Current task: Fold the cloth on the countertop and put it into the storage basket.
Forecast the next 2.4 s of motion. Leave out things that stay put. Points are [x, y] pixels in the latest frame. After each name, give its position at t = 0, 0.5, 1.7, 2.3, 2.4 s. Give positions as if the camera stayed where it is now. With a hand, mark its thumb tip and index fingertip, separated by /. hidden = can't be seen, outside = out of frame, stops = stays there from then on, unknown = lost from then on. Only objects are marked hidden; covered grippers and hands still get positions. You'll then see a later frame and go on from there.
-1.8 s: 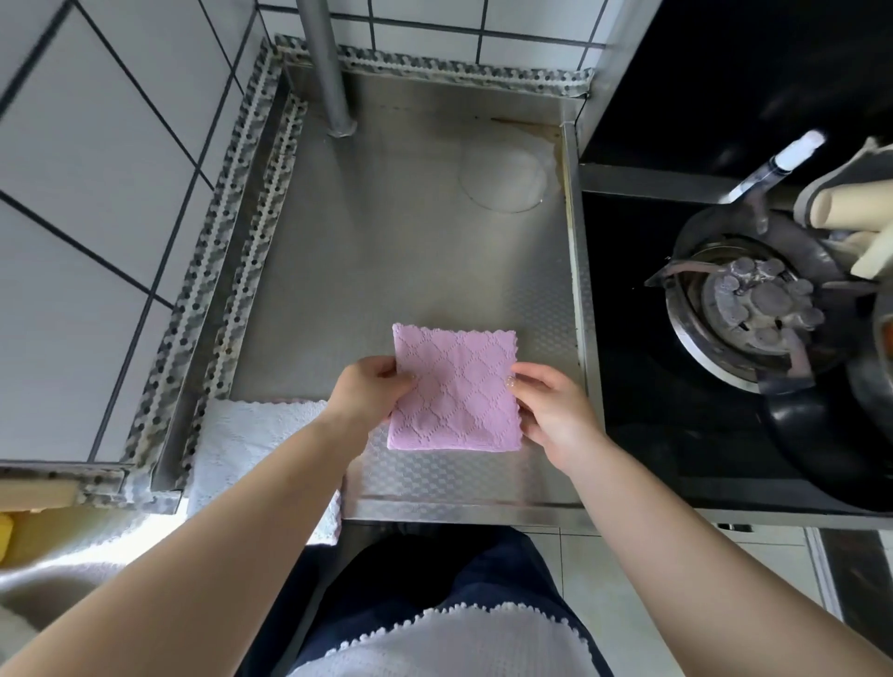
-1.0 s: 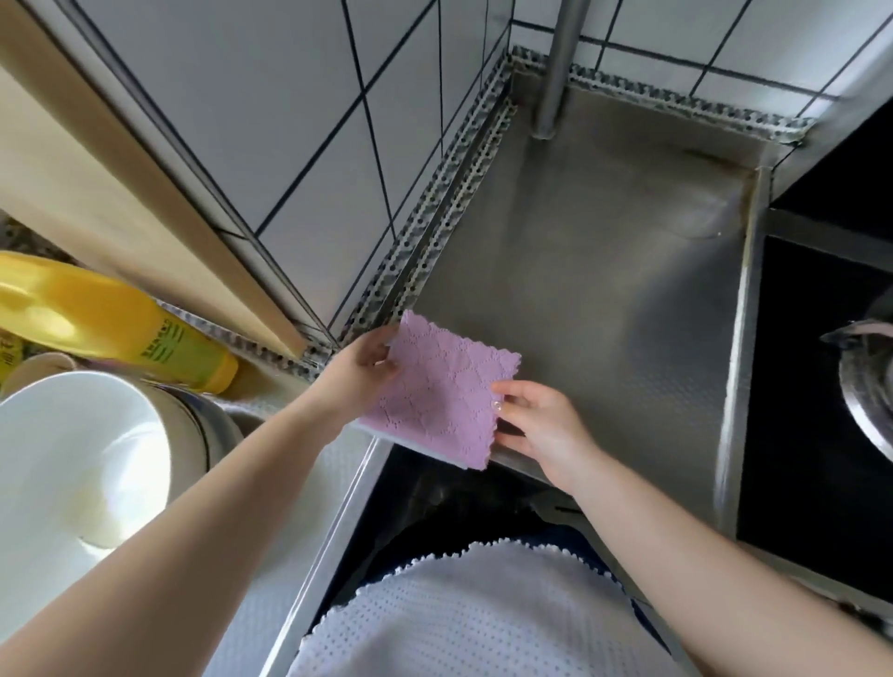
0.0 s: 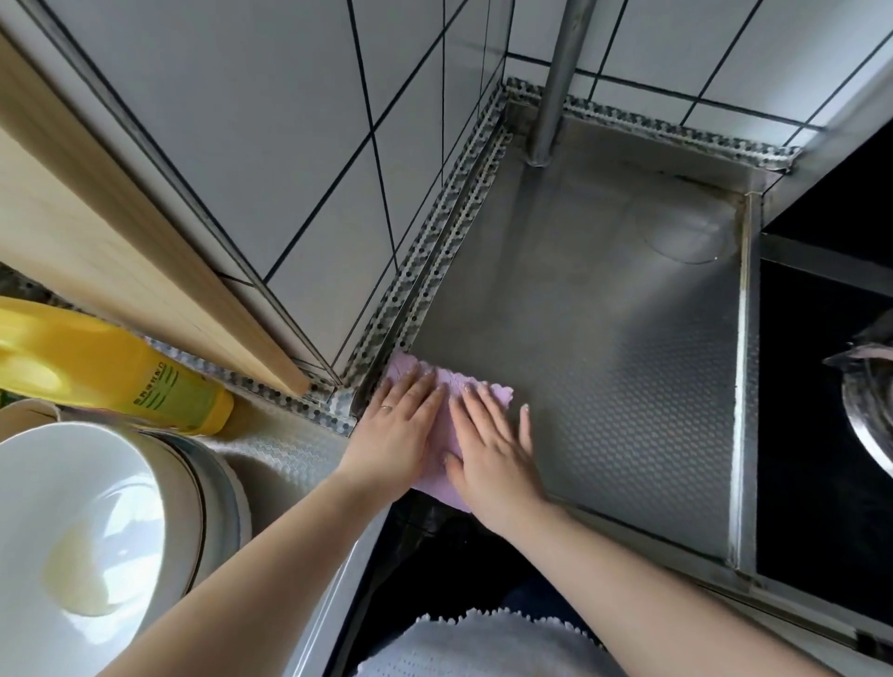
folded lilac quilted cloth: [442, 426] [444, 429] [625, 492] outside outside
left hand: [432, 434]/[431, 407] [407, 427]/[420, 385] [588, 444]/[595, 431] outside outside
right hand: [444, 468]/[454, 418] [471, 464]/[486, 414] [673, 537]/[671, 508] outside outside

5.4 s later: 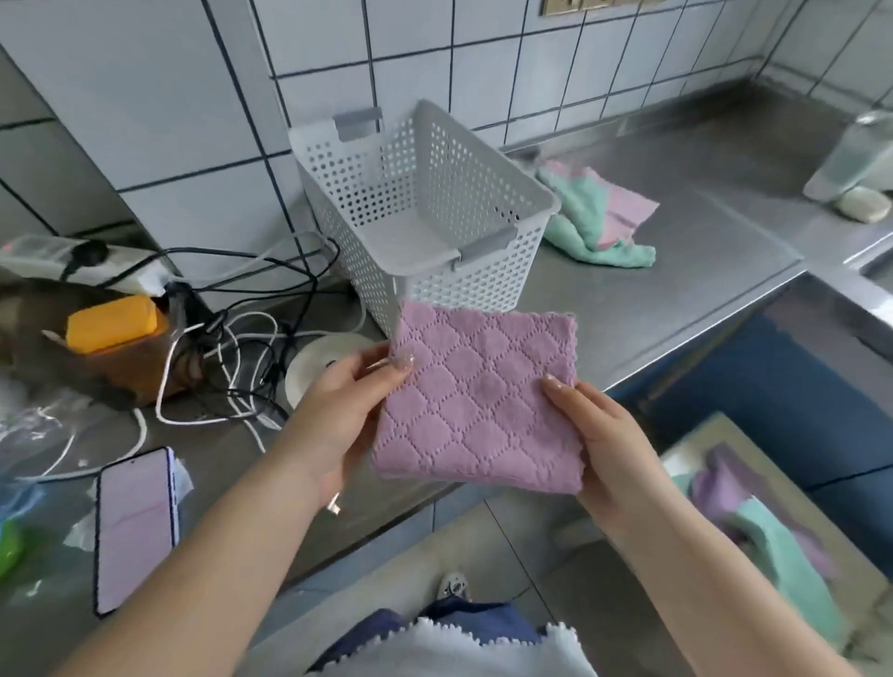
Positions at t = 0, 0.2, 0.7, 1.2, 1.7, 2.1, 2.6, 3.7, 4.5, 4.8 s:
folded lilac quilted cloth: [480, 396] [474, 298] [474, 146] [419, 130] [390, 198] [386, 227] [383, 226] [381, 237] stops
left hand: [414, 363]/[415, 346] [409, 271]/[411, 262] [410, 147]/[412, 151] [371, 158]/[374, 159] [353, 216]/[354, 216] [359, 242]/[352, 246] [373, 231]/[350, 206] [367, 242]/[334, 233] [386, 112]/[385, 105] [446, 121]/[453, 111]
right hand: [542, 385]/[522, 382] [536, 292]/[510, 296] [523, 150]/[502, 160] [431, 126]/[428, 127] [411, 196]/[408, 202] [403, 223]/[399, 235] [395, 231]/[394, 241] [384, 236]/[386, 221] [446, 111]/[442, 101] [505, 115]/[508, 96]

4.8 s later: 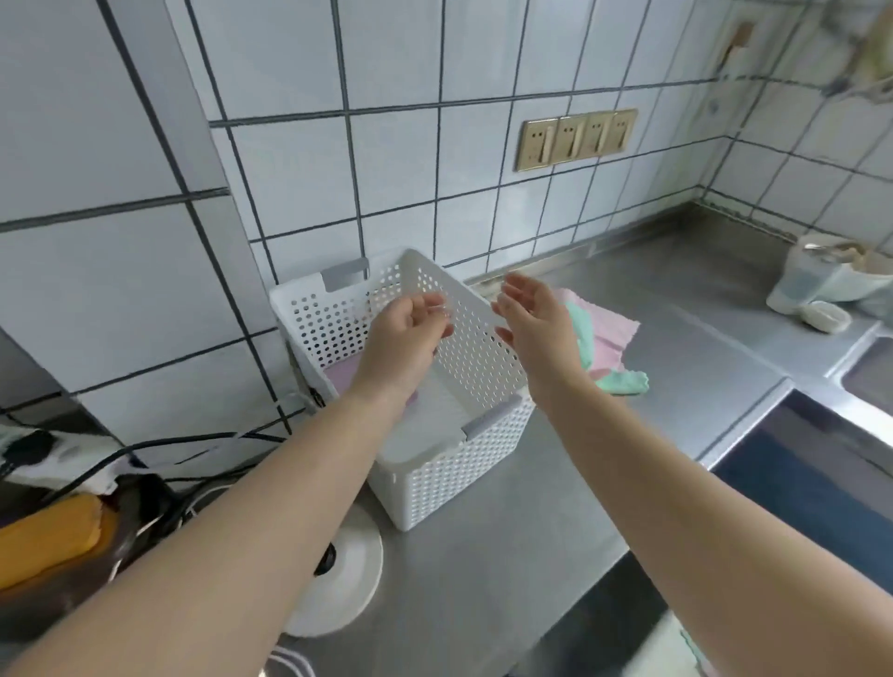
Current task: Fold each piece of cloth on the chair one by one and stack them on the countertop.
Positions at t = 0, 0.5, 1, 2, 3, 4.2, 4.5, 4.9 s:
left hand: [444, 311]/[452, 303] outside/[790, 671] outside outside outside/[817, 664] outside outside outside
right hand: [502, 297]/[503, 277] outside outside outside outside outside outside outside

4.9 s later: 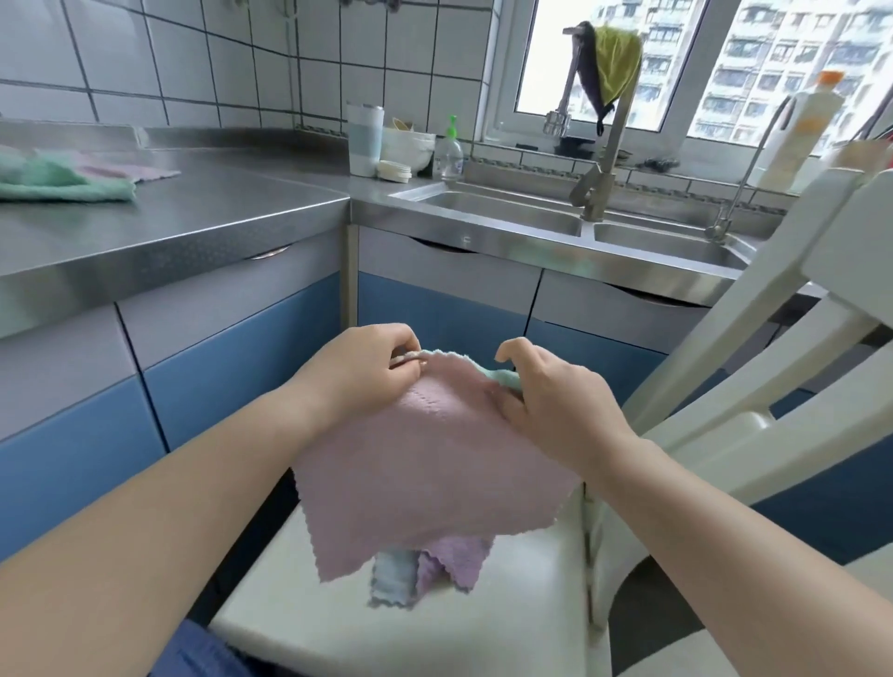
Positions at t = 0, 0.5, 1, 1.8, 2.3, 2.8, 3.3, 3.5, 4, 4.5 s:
pink and mint two-sided cloth: [426, 468] [408, 377] [403, 555] [391, 600] [396, 588] [395, 574] [395, 583] [393, 579] stops
left hand: [426, 358]/[421, 366] [366, 300]/[376, 297] [298, 548]/[298, 564] [306, 553]/[299, 563] [321, 520]/[307, 533] [316, 513]/[297, 532] [316, 522]/[297, 529] [314, 530]/[307, 514] [371, 583]/[346, 571] [345, 585]/[334, 560]
right hand: [495, 379]/[504, 358] [564, 328]/[542, 322] [528, 553]/[519, 559] [499, 553]/[494, 564] [490, 530]/[487, 538] [495, 515]/[495, 523] [484, 515]/[487, 523] [474, 534]/[479, 530] [397, 603]/[413, 557] [434, 563]/[444, 535]

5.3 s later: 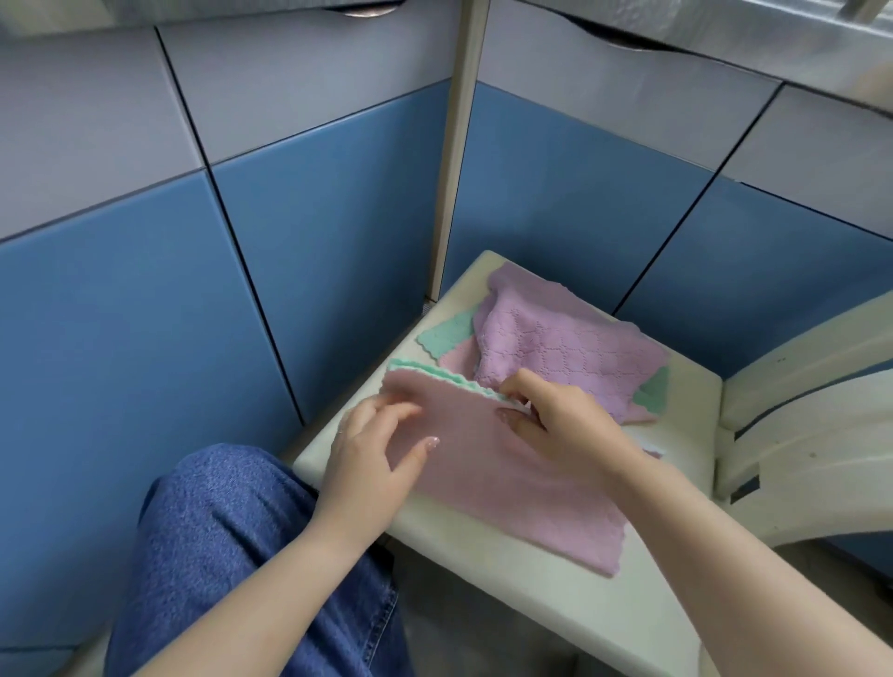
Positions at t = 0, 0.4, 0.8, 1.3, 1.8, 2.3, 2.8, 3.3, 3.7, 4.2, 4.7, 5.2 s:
pink and mint two-sided cloth: [495, 468] [578, 469] [575, 540] [569, 554] [560, 567] [612, 516] [588, 496] [590, 496] [579, 486] [586, 491] [594, 494] [609, 387]
left hand: [440, 439]/[426, 403] [531, 424]/[493, 356] [539, 508]/[545, 455] [470, 585]/[535, 537] [484, 578]/[519, 566] [561, 502]/[563, 478] [543, 477]/[563, 439] [542, 472]/[553, 440] [552, 498]/[550, 465] [534, 448]/[534, 423] [540, 460]/[551, 466] [544, 356]/[556, 359]
right hand: [500, 407]/[500, 395] [638, 405]/[626, 408] [648, 529]/[648, 520] [634, 652]/[591, 574] outside/[584, 602] [664, 552]/[653, 558] [644, 501]/[635, 501] [665, 513]/[678, 479] [584, 520]/[590, 496] [629, 513]/[662, 482] [638, 511]/[639, 491] [673, 386]/[655, 378]

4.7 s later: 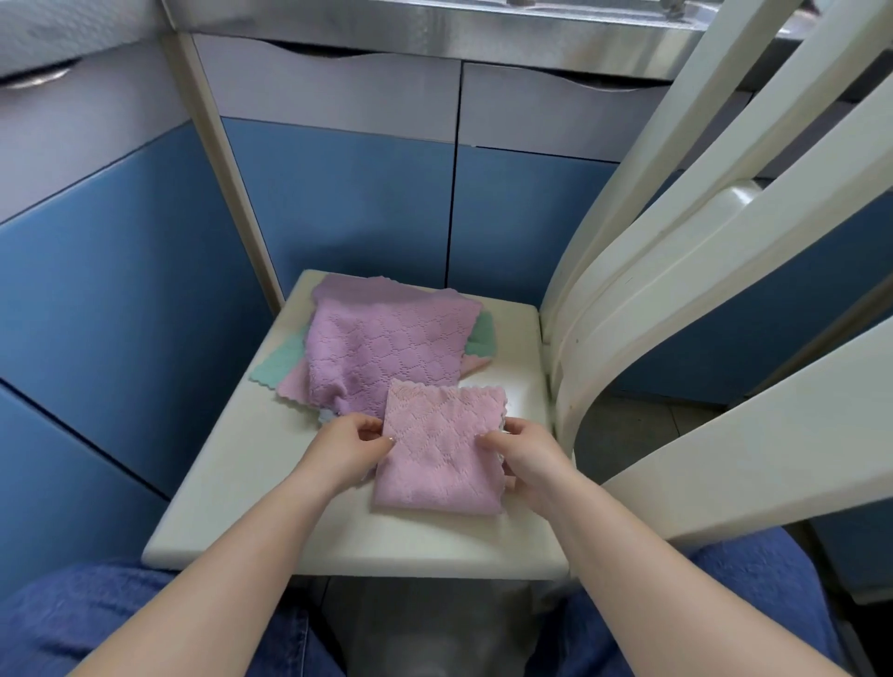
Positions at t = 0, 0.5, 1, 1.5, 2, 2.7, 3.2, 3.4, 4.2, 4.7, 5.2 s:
pink and mint two-sided cloth: [442, 447] [378, 354] outside hidden hidden hidden hidden hidden hidden hidden hidden
purple and gray two-sided cloth: [386, 339] [386, 339] [386, 339] [386, 339] [386, 339] [386, 339] [394, 348] [392, 343] [419, 223] [392, 220] [392, 403]
left hand: [390, 439]/[398, 440] [312, 350]/[332, 348] outside unknown
right hand: [479, 443]/[476, 427] [428, 333]/[412, 332] outside outside outside [362, 286]/[348, 286] [404, 438]/[406, 431] [413, 408]/[417, 410] [516, 65]/[497, 64] [546, 20]/outside [541, 361]/[532, 352]

